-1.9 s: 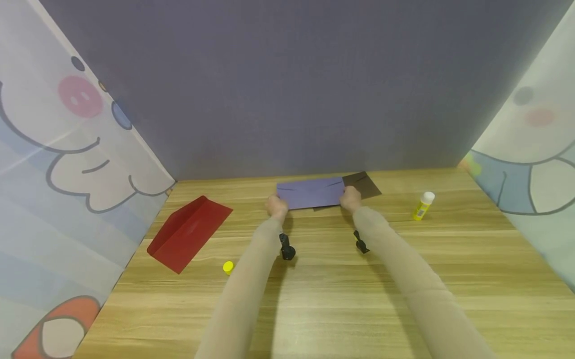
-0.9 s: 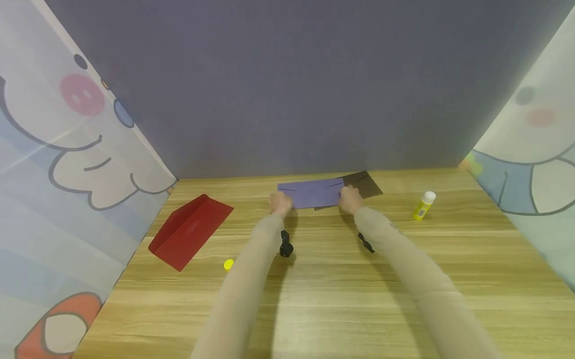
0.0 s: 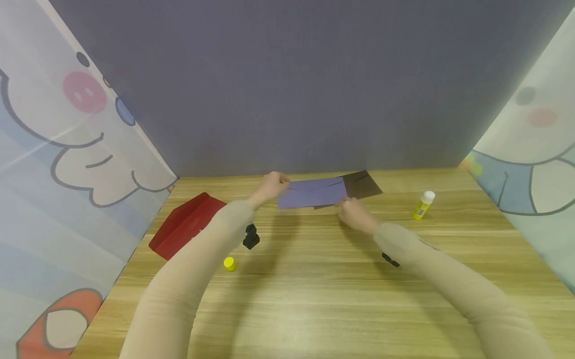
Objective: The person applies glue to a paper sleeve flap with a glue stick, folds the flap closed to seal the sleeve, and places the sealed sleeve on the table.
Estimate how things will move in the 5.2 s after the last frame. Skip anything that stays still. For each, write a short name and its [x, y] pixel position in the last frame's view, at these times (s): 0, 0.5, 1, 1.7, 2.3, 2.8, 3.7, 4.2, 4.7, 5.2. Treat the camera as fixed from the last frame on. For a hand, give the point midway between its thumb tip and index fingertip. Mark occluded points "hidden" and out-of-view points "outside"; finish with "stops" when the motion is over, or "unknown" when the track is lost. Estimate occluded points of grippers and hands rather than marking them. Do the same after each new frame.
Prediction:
red envelope: [189, 227] [189, 227] [189, 227] [194, 229] [192, 229] [192, 229] [194, 228] [196, 224] [199, 216] [217, 204]
left hand: [288, 182] [262, 192] [223, 208] [168, 224] [155, 242] [153, 242] [149, 249] [152, 237] [153, 226] [172, 207]
right hand: [338, 211] [344, 227] [349, 236] [356, 245] [359, 249] stops

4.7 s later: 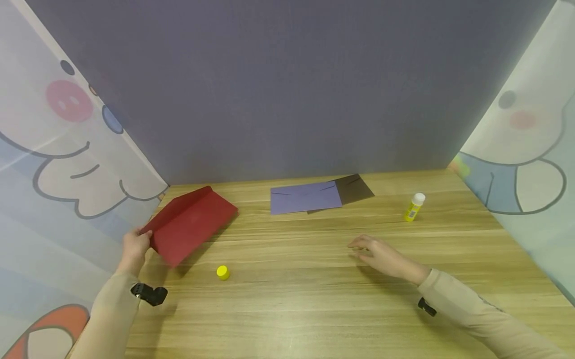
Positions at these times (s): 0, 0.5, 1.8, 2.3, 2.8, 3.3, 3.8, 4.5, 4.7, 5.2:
red envelope: [190, 224] [208, 211] [304, 238] [322, 250] [324, 254] stops
left hand: [142, 235] [162, 216] [263, 223] [286, 231] [286, 237] [287, 239] [288, 236] [298, 258] stops
right hand: [354, 255] [355, 254] [364, 249] [369, 249] [368, 251] [364, 253] [361, 254] [355, 254] stops

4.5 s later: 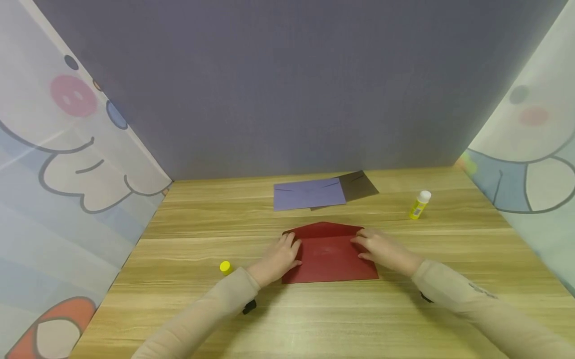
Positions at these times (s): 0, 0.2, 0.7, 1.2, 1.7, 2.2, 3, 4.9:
right hand: [358, 252] [358, 252] [359, 249] [357, 248] [356, 249] [371, 233] [430, 212] [423, 203]

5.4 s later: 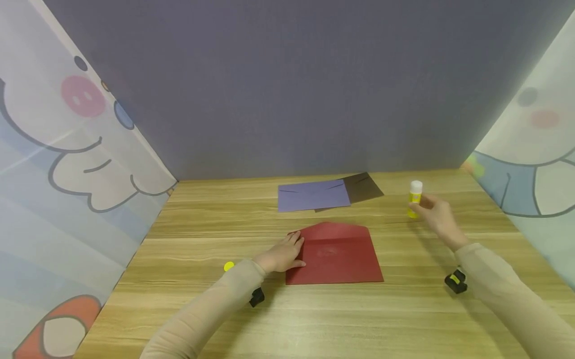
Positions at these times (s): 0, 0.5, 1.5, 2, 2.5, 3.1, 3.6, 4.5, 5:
yellow glue stick: [414, 199] [391, 204] [362, 218] [344, 224] [328, 236] [320, 238] [321, 240] [340, 238] [334, 238]
right hand: [419, 200] [395, 206] [364, 220] [345, 225] [325, 236] [317, 240] [317, 244] [338, 243] [333, 243]

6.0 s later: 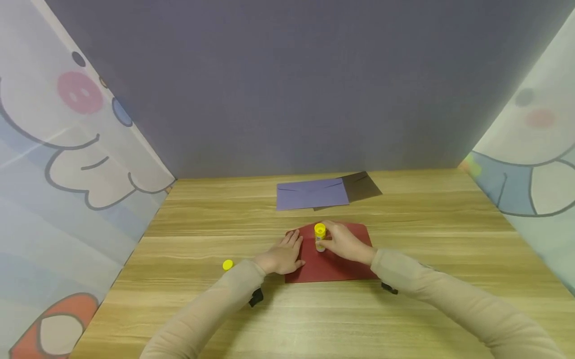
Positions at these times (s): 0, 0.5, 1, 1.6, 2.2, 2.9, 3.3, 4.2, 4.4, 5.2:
yellow glue stick: [320, 237] [330, 236] [337, 237] [346, 239] [349, 241] [363, 224] [381, 213] [411, 204] [416, 203] [422, 205]
right hand: [316, 241] [328, 243] [336, 242] [348, 245] [357, 241] [365, 229] [384, 215] [417, 202] [423, 202] [428, 204]

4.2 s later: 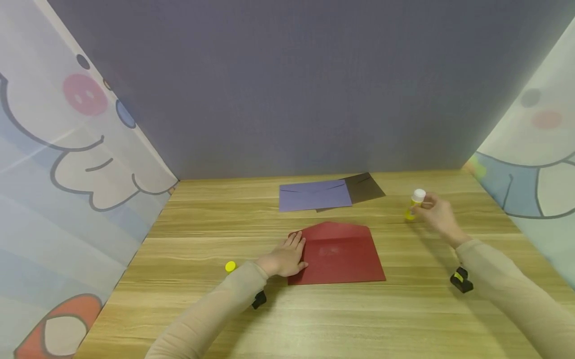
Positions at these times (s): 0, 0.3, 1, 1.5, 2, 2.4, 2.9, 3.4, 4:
right hand: [421, 204] [427, 203] [432, 205] [432, 207] [434, 205] [443, 198] [431, 197] [387, 218] [365, 235]

